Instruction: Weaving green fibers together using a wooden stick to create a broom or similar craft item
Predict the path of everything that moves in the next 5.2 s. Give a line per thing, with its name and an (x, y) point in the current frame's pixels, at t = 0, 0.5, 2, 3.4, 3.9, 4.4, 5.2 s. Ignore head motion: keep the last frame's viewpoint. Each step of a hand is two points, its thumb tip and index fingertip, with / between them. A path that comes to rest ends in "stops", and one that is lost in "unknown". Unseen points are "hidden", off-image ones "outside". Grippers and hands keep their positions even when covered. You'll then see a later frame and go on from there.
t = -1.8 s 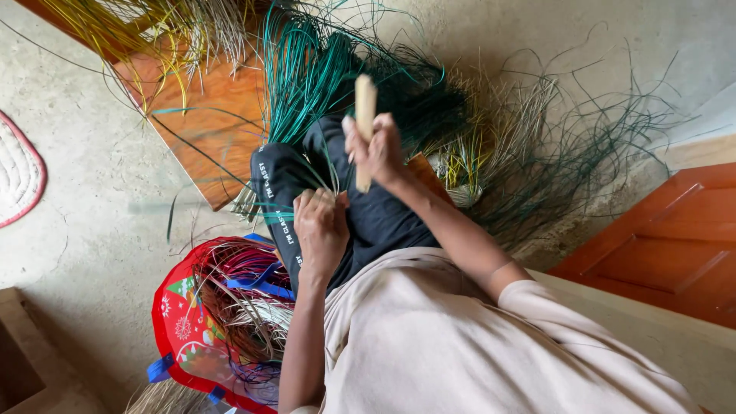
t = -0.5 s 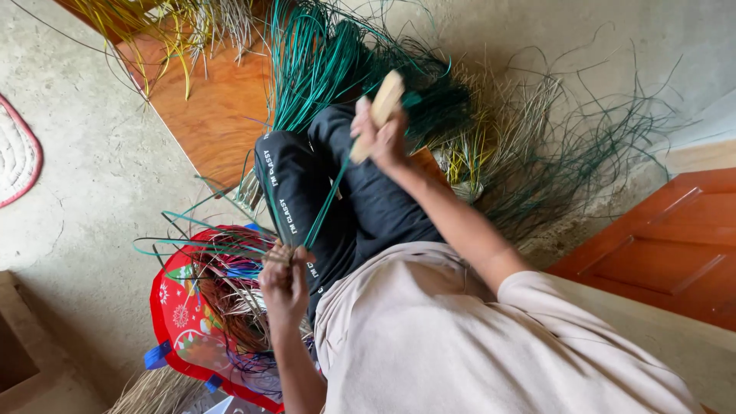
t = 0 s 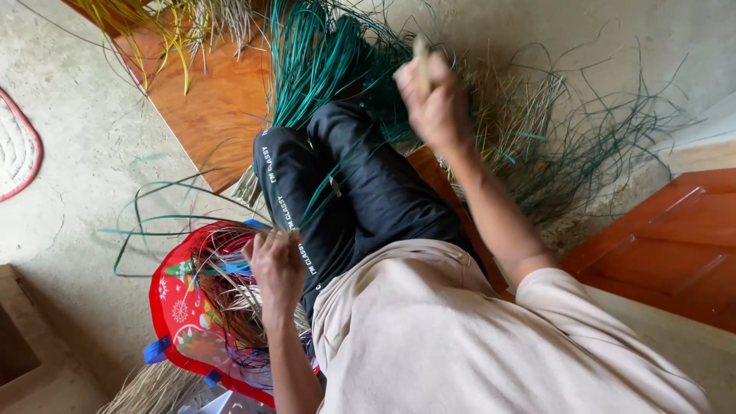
wooden stick: (422, 71) (312, 186) (332, 139) (335, 173) (450, 37) (373, 111) (613, 85)
small bunch of green fibers: (259, 224) (254, 227) (338, 210) (327, 226) (319, 233) (177, 233) (438, 135)
left hand: (298, 230)/(297, 244) (316, 230)/(310, 242) (337, 237)/(347, 245) (322, 249)/(338, 263) (302, 293)/(316, 298) (220, 254)/(222, 241) (291, 248)/(297, 255)
right hand: (402, 83)/(409, 59) (309, 205)/(317, 211) (315, 145)/(338, 163) (315, 177)/(329, 189) (443, 13)/(434, 39) (360, 133)/(363, 138) (667, 36)/(657, 27)

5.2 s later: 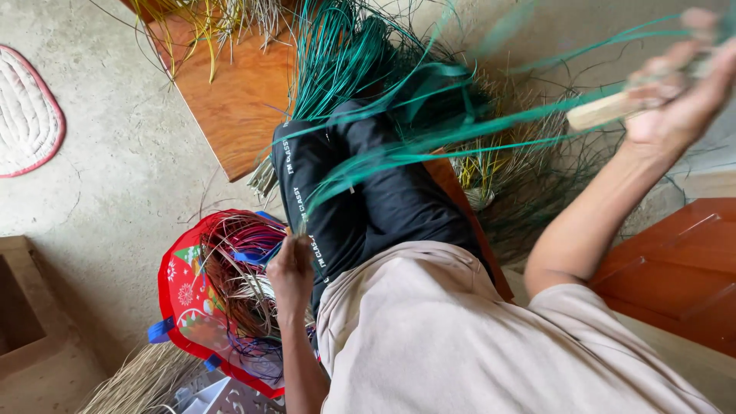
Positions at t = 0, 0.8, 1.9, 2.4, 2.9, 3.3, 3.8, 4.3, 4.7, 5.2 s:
wooden stick: (644, 98) (674, 118) (361, 177) (444, 111) (386, 134) (384, 141) (451, 122) (524, 143) (412, 136) (400, 154)
small bunch of green fibers: (460, 136) (473, 164) (382, 131) (334, 183) (351, 195) (345, 132) (311, 183) (296, 152) (280, 119) (312, 157)
left hand: (303, 238)/(308, 245) (243, 250)/(248, 246) (366, 214)/(354, 243) (77, 335)/(77, 337) (292, 199)/(291, 184) (394, 173)/(389, 183) (226, 210)/(258, 229) unknown
right hand: (706, 50)/(696, 40) outside/(722, 101) (342, 169)/(357, 190) (439, 91)/(438, 114) (380, 136)/(390, 138) (369, 142)/(389, 156) (448, 99)/(447, 118) (526, 120)/(519, 132) (400, 152)/(400, 149) (409, 155)/(405, 149)

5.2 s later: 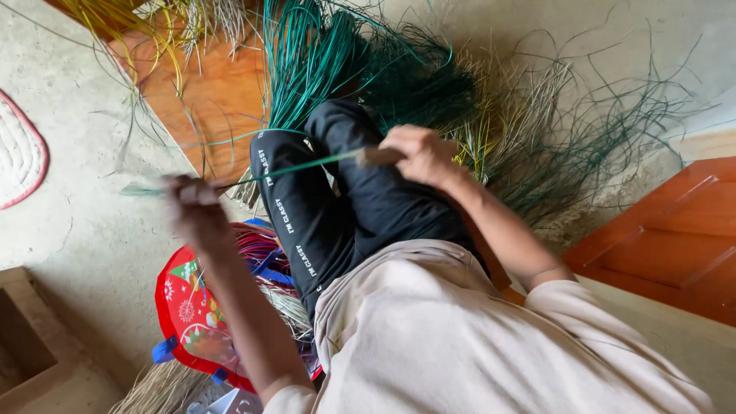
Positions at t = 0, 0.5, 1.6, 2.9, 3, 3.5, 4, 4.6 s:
wooden stick: (382, 156) (537, 146) (319, 85) (302, 99) (304, 94) (305, 98) (303, 87) outside
small bunch of green fibers: (293, 169) (602, 98) hidden hidden hidden hidden hidden hidden
left hand: (167, 184)/(176, 185) (169, 176)/(192, 160) (251, 182)/(252, 170) (274, 173)/(255, 169) (274, 174)/(254, 169) (273, 174)/(254, 169) (274, 178)/(255, 174) (271, 181)/(256, 172)
right hand: (390, 156)/(385, 150) (545, 128)/(546, 125) (320, 95)/(325, 101) (296, 102)/(294, 109) (297, 97)/(294, 102) (295, 101)/(291, 106) (292, 89)/(292, 96) outside

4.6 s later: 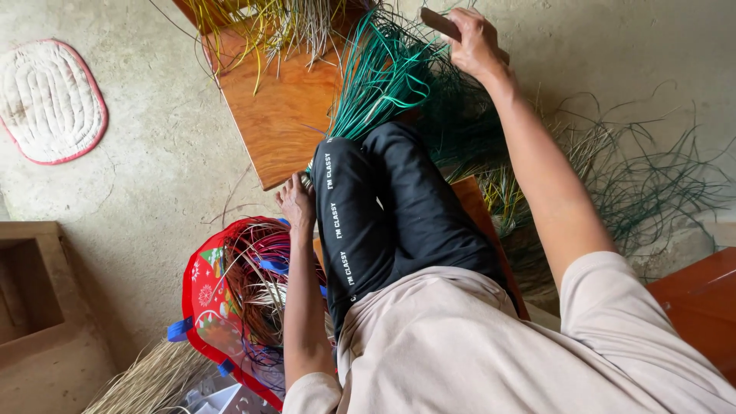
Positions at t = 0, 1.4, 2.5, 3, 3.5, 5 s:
wooden stick: (460, 33) (442, 172) (449, 236) (447, 243) (417, 232) (417, 236)
small bunch of green fibers: hidden (350, 118) (387, 159) (386, 162) (387, 159) (376, 164)
left hand: (313, 185)/(301, 174) (347, 143)/(344, 146) (414, 199)/(418, 199) (403, 219)/(408, 222) (409, 224)/(411, 230) (401, 221)/(410, 227)
right hand: (439, 28)/(447, 34) (434, 179)/(437, 188) (423, 227)/(421, 240) (419, 243)/(421, 255) (411, 230)/(426, 240) (406, 239)/(424, 253)

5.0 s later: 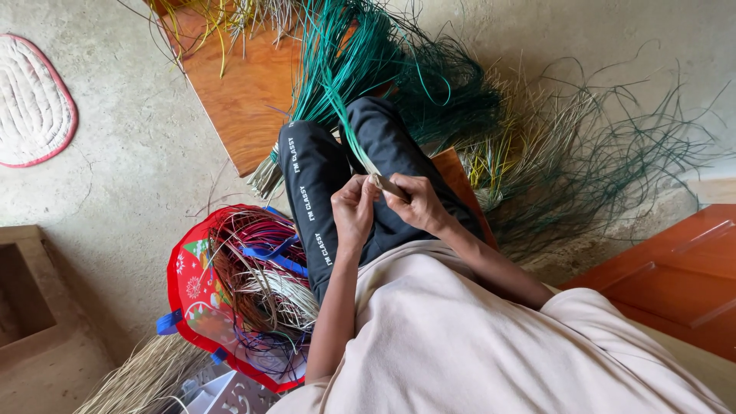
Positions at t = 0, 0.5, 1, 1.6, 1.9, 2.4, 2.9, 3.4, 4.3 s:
wooden stick: (391, 187) (400, 147) (466, 46) (371, 176) (620, 90) (621, 80) (477, 150) (621, 97) (652, 71)
small bunch of green fibers: (343, 118) (381, 115) (313, 158) (383, 123) (428, 138) (427, 123) (469, 117) (423, 102) (461, 115)
left hand: (375, 175)/(384, 181) (391, 235)/(398, 244) (144, 344)/(145, 344) (312, 180)/(325, 172) (252, 187)/(263, 185) (388, 158)/(386, 155) (423, 192)/(419, 191) (360, 183)/(363, 191) (257, 191)/(264, 201)
right hand: (380, 192)/(399, 204) (381, 142)/(374, 155) (469, 9)/(461, 19) (349, 176)/(351, 184) (614, 79)/(606, 69) (625, 72)/(620, 83) (461, 131)/(444, 144) (641, 35)/(621, 34) (704, 27)/(695, 46)

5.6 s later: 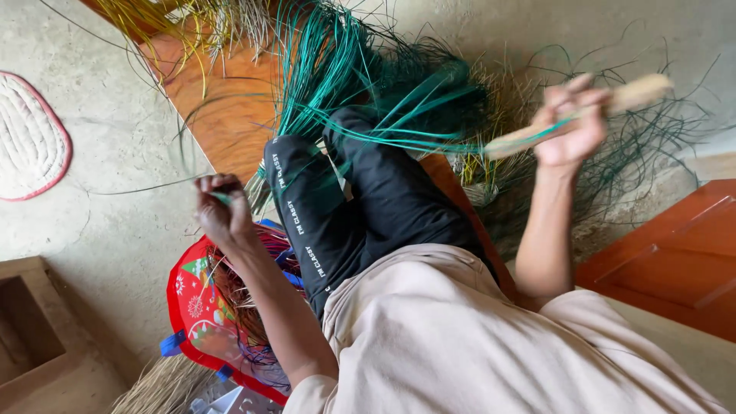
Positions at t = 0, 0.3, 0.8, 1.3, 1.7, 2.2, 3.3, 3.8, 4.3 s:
wooden stick: (575, 117) (525, 136) (564, 112) (432, 183) (437, 159) (656, 64) (412, 174) (395, 175) (387, 180)
small bunch of green fibers: (385, 136) (348, 143) (319, 163) (430, 121) (424, 101) (451, 105) (365, 132) (365, 132) (356, 141)
left hand: (192, 182)/(197, 186) (262, 172)/(271, 179) (241, 201)/(255, 207) (401, 196)/(403, 202) (389, 201)/(386, 210) (304, 210)/(306, 208) (347, 174)/(343, 203) (347, 182)/(344, 208) (346, 187)/(343, 211)
right hand: (595, 98)/(588, 103) (522, 138)/(527, 156) (539, 111)/(526, 110) (413, 178)/(393, 171) (418, 152)/(416, 149) (681, 45)/(689, 35) (387, 173)/(365, 166) (371, 165)/(359, 175) (357, 170)/(349, 168)

